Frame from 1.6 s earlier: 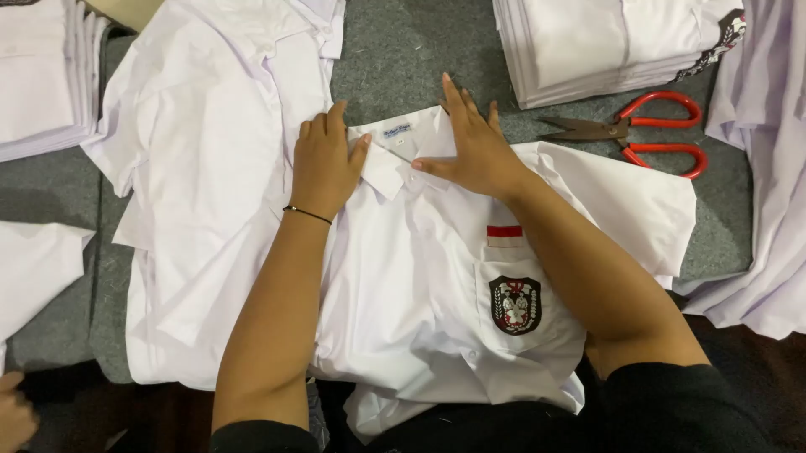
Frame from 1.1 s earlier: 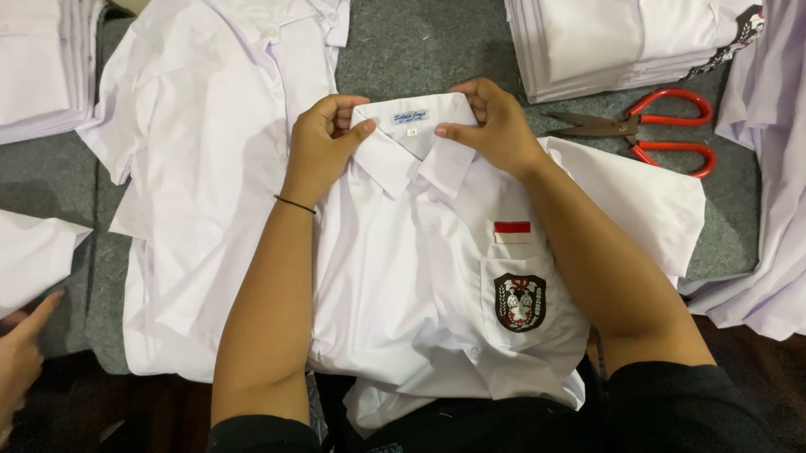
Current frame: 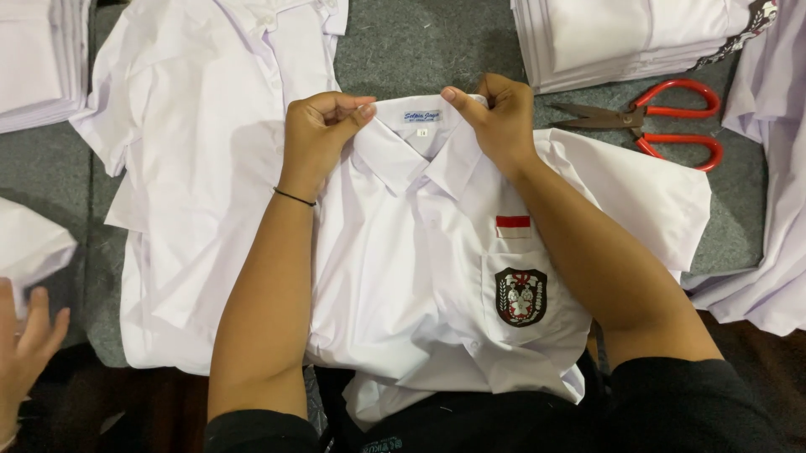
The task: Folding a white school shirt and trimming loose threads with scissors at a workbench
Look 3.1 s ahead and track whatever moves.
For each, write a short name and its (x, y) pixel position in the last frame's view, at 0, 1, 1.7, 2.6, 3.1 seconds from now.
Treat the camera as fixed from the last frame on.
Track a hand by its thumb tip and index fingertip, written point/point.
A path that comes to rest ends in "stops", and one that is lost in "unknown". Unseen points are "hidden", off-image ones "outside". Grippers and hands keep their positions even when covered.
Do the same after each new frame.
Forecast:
white school shirt with crest and flag patch: (453, 262) (470, 288) (511, 437) outside outside
left hand: (374, 108)/(374, 101) (457, 151)/(451, 126) (473, 348)/(480, 351) outside (462, 427)/(479, 433)
right hand: (446, 89)/(499, 113) (506, 140)/(510, 103) (661, 283)/(660, 285) (562, 431)/(563, 437) (680, 260)/(695, 263)

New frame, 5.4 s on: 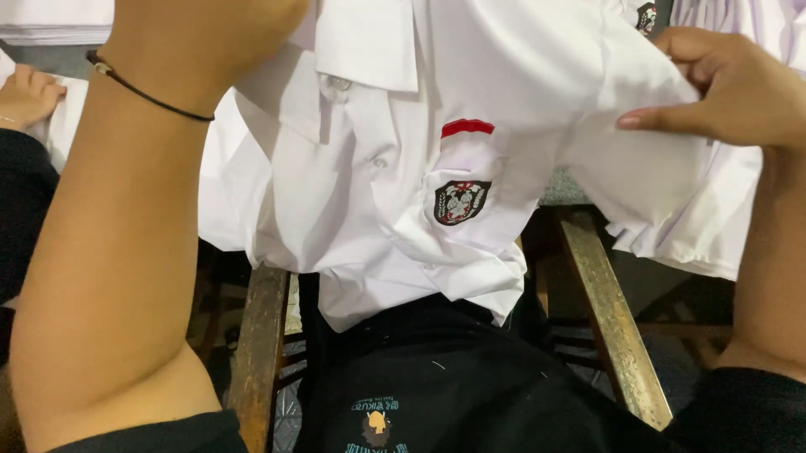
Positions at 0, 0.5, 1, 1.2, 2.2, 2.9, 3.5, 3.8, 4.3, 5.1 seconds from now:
white school shirt with crest and flag patch: (422, 157) (431, 162) (440, 167) (435, 174) (431, 183) (428, 184) (431, 182) stops

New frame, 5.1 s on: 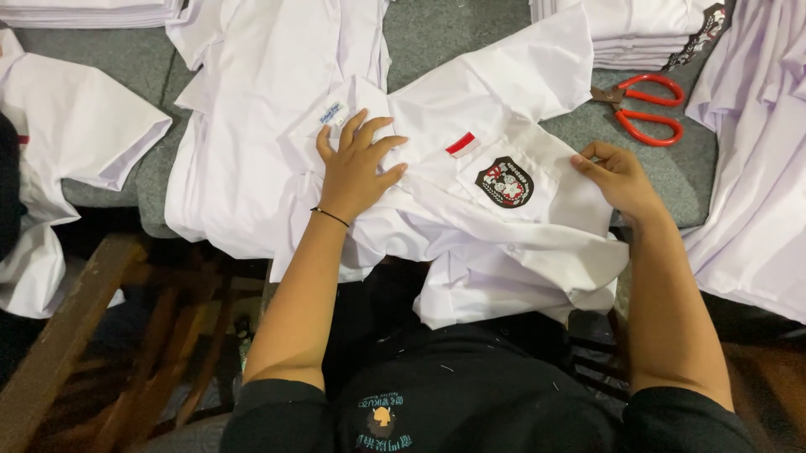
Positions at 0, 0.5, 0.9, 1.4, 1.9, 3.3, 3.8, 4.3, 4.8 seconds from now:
white school shirt with crest and flag patch: (457, 186) (469, 187) (477, 199) (447, 147) (459, 186) (458, 180) (462, 179) (463, 186) (467, 185)
left hand: (402, 166)/(403, 145) (449, 109)/(429, 79) (489, 91)/(462, 96) unknown
right hand: (580, 158)/(580, 167) (581, 155)/(571, 161) (584, 168)/(574, 179) (619, 186)/(632, 197) (751, 160)/(722, 175) (677, 89)/(688, 66) (684, 121)/(646, 155) (630, 194)/(639, 151) (729, 254)/(717, 212)

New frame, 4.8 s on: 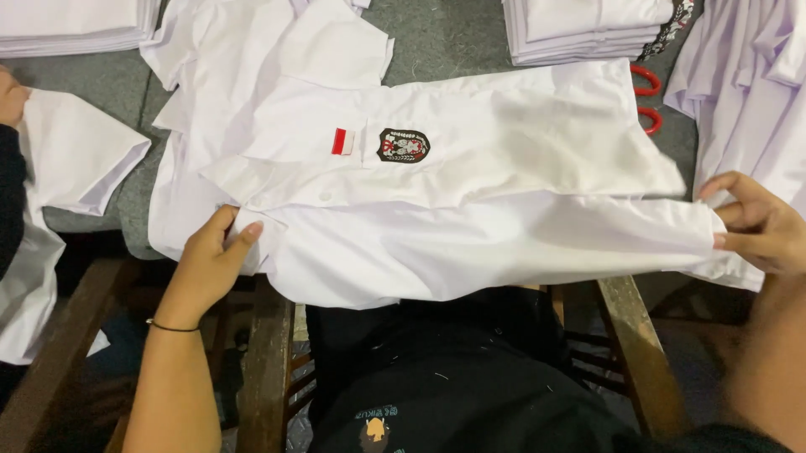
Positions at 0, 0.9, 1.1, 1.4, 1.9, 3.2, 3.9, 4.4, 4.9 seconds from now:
white school shirt with crest and flag patch: (447, 189) (441, 211) (445, 208) (454, 204) (463, 197) (442, 216) stops
red-handled scissors: (642, 97) (642, 97) (642, 97) (642, 97) (642, 97) (642, 97) (642, 97) (615, 92) (633, 131)
left hand: (257, 227)/(243, 243) (254, 149)/(229, 133) (267, 128)/(262, 133) (278, 101)/(268, 133) (295, 95)/(297, 118) (277, 103)/(250, 103) (268, 106)/(251, 79) (282, 112)/(256, 88) (281, 113)/(259, 94)
right hand: (711, 243)/(697, 200) (612, 101)/(622, 100) (624, 78)/(635, 78) (679, 56)/(685, 40) (724, 30)/(747, 25) (616, 109)/(620, 81) (614, 109)/(626, 81) (629, 126)/(635, 98) (644, 165)/(662, 146)

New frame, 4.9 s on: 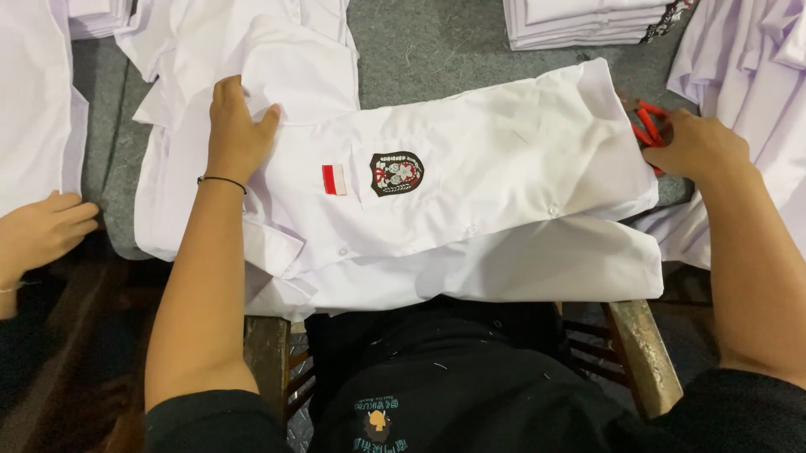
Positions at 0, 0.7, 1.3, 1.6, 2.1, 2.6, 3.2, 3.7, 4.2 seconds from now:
red-handled scissors: (646, 126) (674, 120) stops
left hand: (273, 109)/(249, 88) (239, 72)/(231, 70) (236, 70)/(231, 64) (225, 111)/(219, 48) (422, 158)/(411, 127) (423, 157)/(412, 125) stops
right hand: (652, 158)/(670, 137) (598, 77)/(606, 88) (614, 62)/(623, 65) (608, 67)/(615, 59) (480, 139)/(476, 106) (517, 117)/(514, 91) (616, 81)/(635, 49) (619, 90)/(603, 87) (651, 65)/(610, 86)

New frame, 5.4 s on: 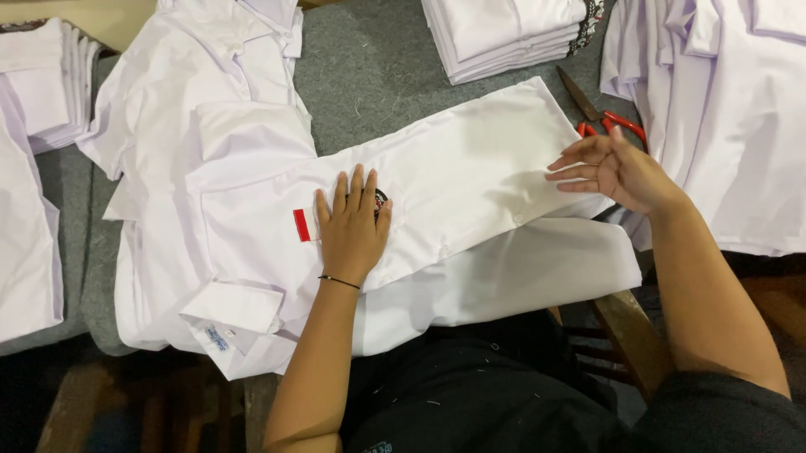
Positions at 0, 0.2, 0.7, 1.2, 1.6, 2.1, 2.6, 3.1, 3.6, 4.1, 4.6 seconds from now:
left hand: (387, 204)/(372, 172) (386, 205)/(371, 173) (386, 206)/(371, 174) (385, 205)/(370, 177) (385, 205)/(370, 177) (382, 206)/(368, 179) (382, 209)/(365, 179) (382, 208)/(365, 180) (392, 142)/(390, 124) (396, 143)/(398, 135) (375, 140)/(386, 130)
right hand: (612, 122)/(571, 147) (624, 94)/(610, 109) (569, 56)/(559, 72) (521, 84)/(516, 87) (402, 130)/(390, 162) (376, 113)/(372, 131) (416, 86)/(409, 93) (411, 127)/(406, 108) (412, 139)/(409, 129) (412, 118)/(415, 120) (423, 101)/(422, 110)

